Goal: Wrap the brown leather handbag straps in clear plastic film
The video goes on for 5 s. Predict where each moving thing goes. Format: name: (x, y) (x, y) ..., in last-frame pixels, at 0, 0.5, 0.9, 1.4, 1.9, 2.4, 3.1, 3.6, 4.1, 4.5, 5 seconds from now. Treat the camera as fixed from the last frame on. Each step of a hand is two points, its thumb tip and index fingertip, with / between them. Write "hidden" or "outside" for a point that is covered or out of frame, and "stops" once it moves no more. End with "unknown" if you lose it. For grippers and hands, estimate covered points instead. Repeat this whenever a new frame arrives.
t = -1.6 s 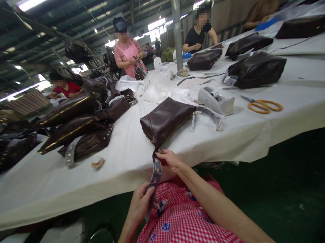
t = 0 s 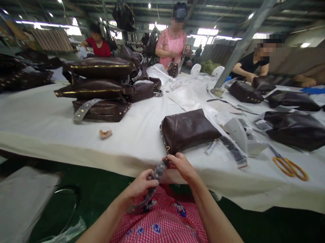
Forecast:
brown leather handbag with studded straps: (188, 130) (186, 131) (186, 130) (188, 129) (188, 128) (189, 127) (192, 125) (194, 123) stops
left hand: (160, 184)/(157, 179) (165, 167)/(164, 170) (165, 165)/(163, 170) (165, 164)/(167, 171) (165, 163)/(168, 171) (164, 160)/(168, 172) (146, 187)/(143, 192) (144, 182)/(138, 188) (143, 183)/(139, 190) (140, 188)/(133, 191) (134, 196)/(128, 201)
right hand: (166, 156)/(166, 159) (167, 155)/(170, 159) (172, 159)/(172, 159) (171, 157)/(171, 160) (171, 157)/(169, 158) (172, 156)/(167, 159) (171, 146)/(167, 146) (169, 140)/(167, 141) (159, 147)/(160, 150) (163, 139)/(163, 143) (166, 134)/(161, 135)

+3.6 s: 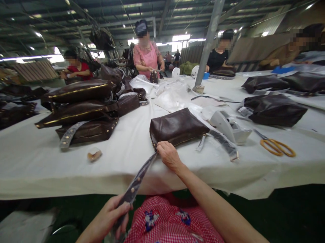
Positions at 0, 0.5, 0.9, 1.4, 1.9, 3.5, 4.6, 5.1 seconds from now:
left hand: (135, 202)/(132, 210) (134, 204)/(132, 212) (132, 210)/(128, 215) (127, 222)/(123, 229) (132, 183)/(131, 185) outside (125, 151)/(129, 152) (115, 147)/(120, 148)
right hand: (159, 149)/(157, 150) (150, 159)/(152, 162) (153, 149)/(154, 153) (155, 143)/(151, 145) outside/(119, 234) (137, 157)/(134, 162) (160, 195)/(155, 203) (172, 210)/(170, 213)

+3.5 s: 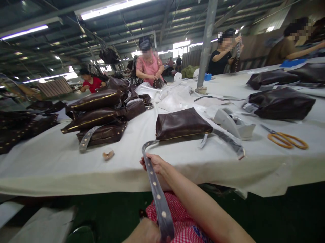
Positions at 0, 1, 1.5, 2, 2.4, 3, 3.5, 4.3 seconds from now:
left hand: (176, 237)/(178, 239) (136, 146)/(139, 147) (127, 144)/(131, 144) (130, 164)/(126, 172) (178, 194)/(181, 198) (183, 193)/(180, 203) (190, 191)/(192, 196) (191, 185)/(195, 188)
right hand: (145, 154)/(143, 158) (168, 183)/(163, 191) (179, 196)/(178, 201) (187, 192)/(187, 202) (190, 189)/(191, 203) (204, 198)/(195, 185) (192, 178)/(191, 179) (188, 177)/(187, 180)

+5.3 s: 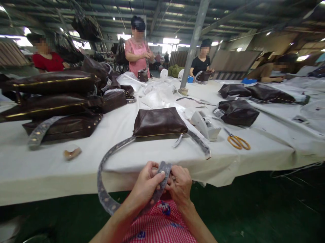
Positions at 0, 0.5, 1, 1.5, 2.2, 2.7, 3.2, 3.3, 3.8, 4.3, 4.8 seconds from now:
left hand: (167, 172)/(161, 170) (169, 176)/(168, 170) (166, 183)/(165, 179) (161, 180)/(158, 183) (164, 178)/(162, 176) (160, 181)/(160, 182) (164, 182)/(166, 181) (164, 182)/(164, 182) (161, 186)/(163, 191) (163, 183)/(167, 179) (166, 180)/(169, 179)
right hand: (169, 171)/(168, 179) (169, 170)/(168, 171) (167, 177)/(167, 173) (167, 178)/(165, 175) (165, 179)/(159, 168) (166, 176)/(162, 166) (163, 176)/(163, 167) (162, 176)/(163, 167) (162, 180)/(158, 172) (165, 170)/(166, 167) (168, 172)/(167, 165)

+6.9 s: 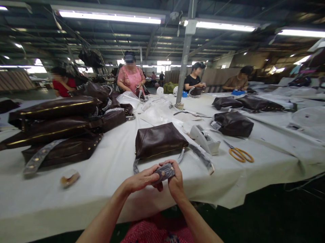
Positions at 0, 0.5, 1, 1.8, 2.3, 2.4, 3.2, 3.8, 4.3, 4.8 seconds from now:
brown leather handbag with studded straps: (159, 141) (160, 141) (162, 141) (162, 143) (160, 142) (160, 142) (160, 147) (160, 153) stops
left hand: (162, 176)/(165, 176) (164, 173)/(165, 175) (160, 170)/(163, 171) (162, 176)/(161, 180) (158, 179)/(159, 182) (157, 178)/(158, 181) (157, 180)/(157, 181) (162, 180)/(161, 184) (160, 185)/(161, 188) (159, 182)/(161, 185)
right hand: (165, 172)/(165, 166) (166, 170)/(164, 164) (165, 166)/(166, 163) (192, 157)/(187, 150) (196, 150)/(195, 147) (195, 152)/(195, 148) (197, 154)/(193, 155) (179, 173)/(181, 172) (173, 180)/(174, 180) (172, 177)/(173, 176)

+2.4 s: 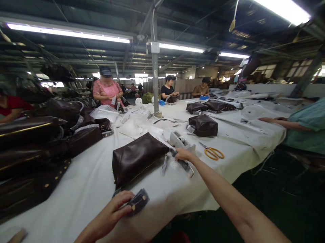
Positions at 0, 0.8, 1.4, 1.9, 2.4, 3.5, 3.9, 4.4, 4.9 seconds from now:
brown leather handbag with studded straps: (138, 158) (137, 165) (138, 172) (137, 176) (137, 175) (134, 169) (128, 166) (120, 157) (120, 158)
left hand: (134, 206)/(137, 208) (134, 208)/(136, 210) (141, 206)/(141, 211) (138, 215)/(141, 217) (138, 210)/(141, 214) (152, 180)/(149, 186) (145, 173)/(143, 180) (137, 163)/(135, 168) (138, 166)/(137, 169)
right hand: (176, 160)/(175, 157) (175, 165)/(172, 167) (160, 192)/(162, 189) (153, 202)/(155, 201) (151, 199)/(154, 196) (156, 177)/(158, 175) (155, 181)/(158, 182) (175, 155)/(173, 156) (171, 149)/(169, 150)

